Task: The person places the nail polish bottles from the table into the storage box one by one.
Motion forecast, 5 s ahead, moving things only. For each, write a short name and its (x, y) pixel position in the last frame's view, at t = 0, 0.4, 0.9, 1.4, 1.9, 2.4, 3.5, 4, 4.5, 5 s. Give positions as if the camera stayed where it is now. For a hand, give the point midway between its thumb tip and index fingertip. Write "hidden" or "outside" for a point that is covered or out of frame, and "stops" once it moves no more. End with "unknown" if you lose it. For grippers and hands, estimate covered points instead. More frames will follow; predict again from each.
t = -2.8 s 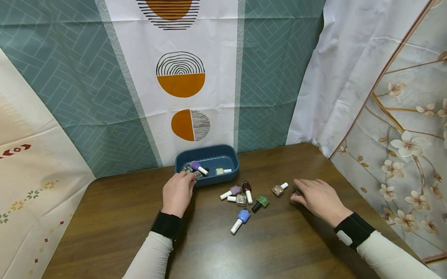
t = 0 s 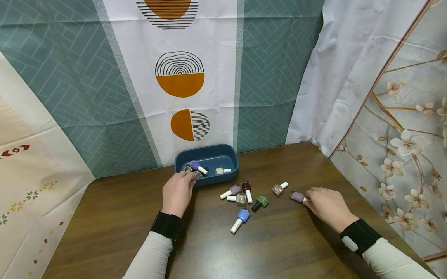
mauve nail polish bottle with white cap: (300, 198) (300, 198) (300, 196) (297, 194) (294, 190) (288, 185) (270, 177) (263, 176) (254, 174) (247, 172)
right hand: (304, 203) (305, 203) (305, 202) (303, 199) (300, 195) (293, 190) (275, 181) (268, 180) (259, 177) (253, 174)

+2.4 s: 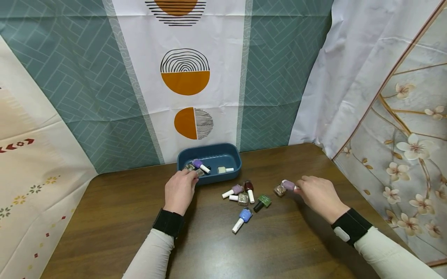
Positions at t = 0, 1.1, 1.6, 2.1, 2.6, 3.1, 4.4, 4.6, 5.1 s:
mauve nail polish bottle with white cap: (291, 186) (273, 178) (266, 176) (257, 174) (250, 171) (243, 168) (227, 160) (225, 160) (223, 162)
right hand: (296, 191) (278, 182) (271, 181) (262, 177) (256, 174) (249, 171) (231, 163) stops

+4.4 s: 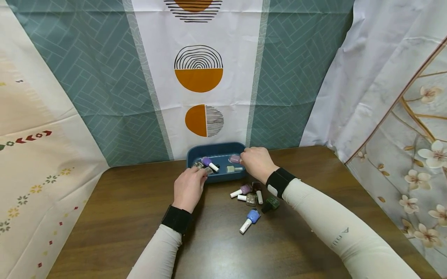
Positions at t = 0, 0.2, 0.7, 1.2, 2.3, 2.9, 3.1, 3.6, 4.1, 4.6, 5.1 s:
right hand: (241, 162) (239, 163) (237, 163) (236, 164) (235, 165) (235, 166) (235, 165) (234, 163) (229, 161) (232, 161) (236, 162)

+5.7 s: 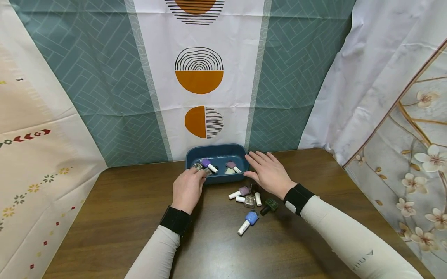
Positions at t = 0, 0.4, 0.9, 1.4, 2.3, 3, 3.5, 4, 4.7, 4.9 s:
right hand: (244, 166) (252, 169) (261, 171) (272, 173) (286, 177) (292, 185) (293, 190) stops

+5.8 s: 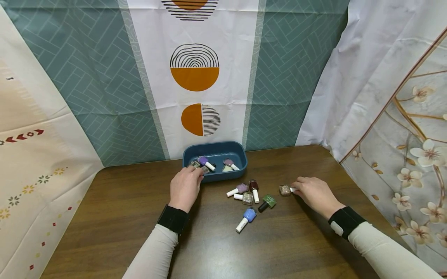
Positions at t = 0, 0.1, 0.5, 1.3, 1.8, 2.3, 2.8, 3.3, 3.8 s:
rose-gold glitter nail polish bottle with white cap: (286, 190) (286, 190) (287, 190) (286, 189) (284, 186) (280, 183) (277, 179) (272, 175) (268, 171)
right hand: (291, 191) (291, 191) (293, 192) (292, 190) (290, 187) (287, 185) (283, 181) (279, 179) (274, 175)

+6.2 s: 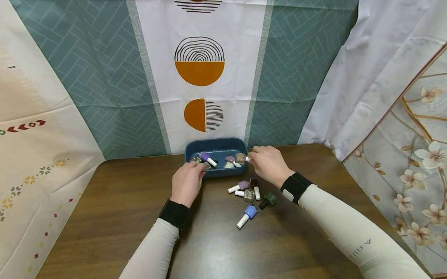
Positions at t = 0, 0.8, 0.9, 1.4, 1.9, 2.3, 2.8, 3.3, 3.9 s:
rose-gold glitter nail polish bottle with white cap: (242, 158) (235, 158) stops
right hand: (249, 161) (241, 161) stops

